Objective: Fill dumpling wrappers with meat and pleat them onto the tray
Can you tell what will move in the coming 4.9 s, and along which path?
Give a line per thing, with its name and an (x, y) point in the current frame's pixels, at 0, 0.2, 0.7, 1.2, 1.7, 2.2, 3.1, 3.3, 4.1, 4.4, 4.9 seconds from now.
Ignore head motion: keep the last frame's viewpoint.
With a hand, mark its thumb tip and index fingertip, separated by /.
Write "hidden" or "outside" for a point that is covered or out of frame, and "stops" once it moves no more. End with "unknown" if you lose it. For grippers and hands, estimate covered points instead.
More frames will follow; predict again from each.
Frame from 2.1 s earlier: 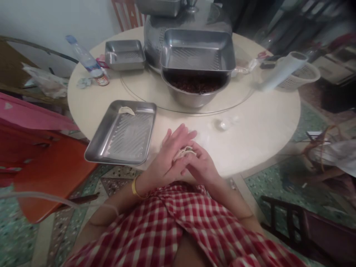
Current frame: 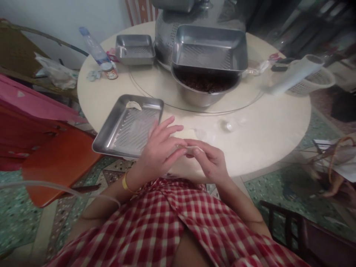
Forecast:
left hand: (183, 149)/(184, 147) (180, 148)/(184, 147) (180, 153)/(186, 153) (181, 155)/(183, 157) (181, 153)/(180, 153) (180, 150)/(183, 148) (175, 144)/(177, 145) (167, 148)/(175, 145) (168, 163)/(172, 161) (185, 155)/(181, 151) (181, 156)/(182, 158)
right hand: (192, 151)/(184, 144) (193, 152)/(189, 145) (195, 156)/(193, 151) (189, 155)/(185, 153) (182, 159)/(179, 153) (184, 149)/(185, 150) (188, 145)/(185, 146) (196, 142)/(193, 143) (194, 151)/(193, 148) (190, 155)/(190, 151) (188, 156)/(188, 152)

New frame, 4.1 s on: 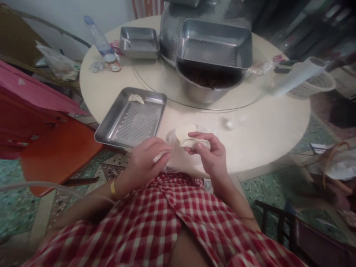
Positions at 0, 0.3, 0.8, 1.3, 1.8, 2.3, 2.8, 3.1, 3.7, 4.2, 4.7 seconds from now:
white filled dumpling: (196, 144) (193, 145) (195, 147) (194, 146) (191, 148) (191, 145) (189, 143) (188, 142) (188, 142) (184, 140) (183, 135)
left hand: (170, 154)/(173, 152) (186, 147)/(183, 142) (183, 147)/(184, 149) (181, 147)/(182, 148) (181, 147)/(181, 148) (183, 146)/(185, 144) (181, 142)/(184, 141) (180, 142)/(180, 141) (185, 148)/(189, 125) (182, 138)/(190, 130) (185, 136)/(191, 129)
right hand: (195, 143)/(195, 141) (192, 147)/(192, 142) (189, 147)/(190, 144) (188, 147)/(189, 144) (184, 150)/(182, 147) (186, 145)/(185, 142) (189, 143)/(184, 139) (189, 142)/(186, 137) (186, 147)/(185, 130) (185, 147)/(189, 115) (194, 141)/(193, 131)

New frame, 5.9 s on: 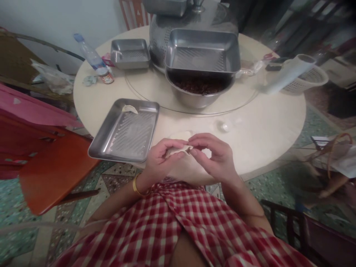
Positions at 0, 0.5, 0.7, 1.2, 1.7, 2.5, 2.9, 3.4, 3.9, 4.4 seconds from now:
white filled dumpling: (179, 151) (181, 150) (181, 151) (181, 150) (179, 149) (183, 148) (184, 149) (185, 149) (185, 150) (187, 148)
left hand: (182, 154)/(183, 147) (184, 153)/(185, 150) (185, 153)/(186, 150) (186, 150)/(186, 150) (184, 148)/(184, 148) (184, 145)/(187, 145) (184, 146)/(188, 147) (186, 148)/(190, 148) (187, 148)/(192, 148) (185, 145)/(189, 145)

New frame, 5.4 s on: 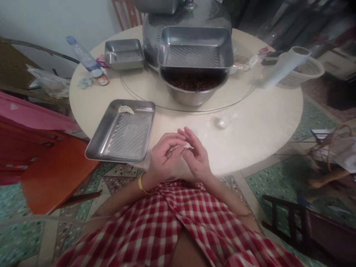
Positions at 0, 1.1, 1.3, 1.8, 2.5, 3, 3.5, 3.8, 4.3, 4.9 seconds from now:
white filled dumpling: (179, 150) (186, 147) (186, 144) (182, 140) (156, 130) (128, 121) (122, 115) (123, 116) (126, 120) (126, 116)
left hand: (181, 146)/(185, 146) (183, 144)/(187, 144) (180, 143)/(183, 135) (175, 140)/(175, 132) (131, 159)/(129, 148) (143, 167)/(138, 165) (116, 118)/(120, 118) (116, 117)/(119, 121) (117, 119)/(119, 124) (119, 116)/(120, 119)
right hand: (183, 150)/(186, 127) (178, 149)/(175, 134) (181, 147)/(179, 133) (180, 143)/(180, 128) (151, 131)/(156, 122) (126, 122)/(129, 116) (120, 117)/(120, 111) (123, 119)/(122, 115) (130, 121)/(131, 122) (131, 117)/(133, 119)

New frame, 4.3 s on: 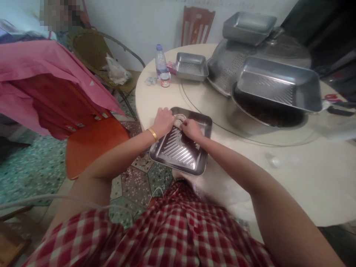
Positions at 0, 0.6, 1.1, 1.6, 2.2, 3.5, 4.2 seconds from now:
left hand: (173, 120)/(172, 125) (176, 118)/(173, 120) (176, 117)/(174, 120) (175, 117)/(173, 123) (174, 118)/(172, 122) (179, 117)/(179, 118) (175, 118)/(173, 118)
right hand: (182, 125)/(180, 126) (184, 122)/(183, 123) (184, 120)/(183, 122) (185, 122)/(184, 124) (185, 123)/(185, 125) (184, 119)/(182, 120) (181, 117)/(180, 118)

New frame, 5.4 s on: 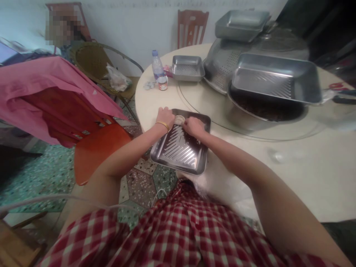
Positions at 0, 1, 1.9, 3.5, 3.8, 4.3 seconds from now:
left hand: (173, 120)/(173, 121) (176, 119)/(174, 120) (176, 113)/(175, 113) (176, 120)/(174, 121) (171, 121)/(167, 121) (170, 117)/(170, 115)

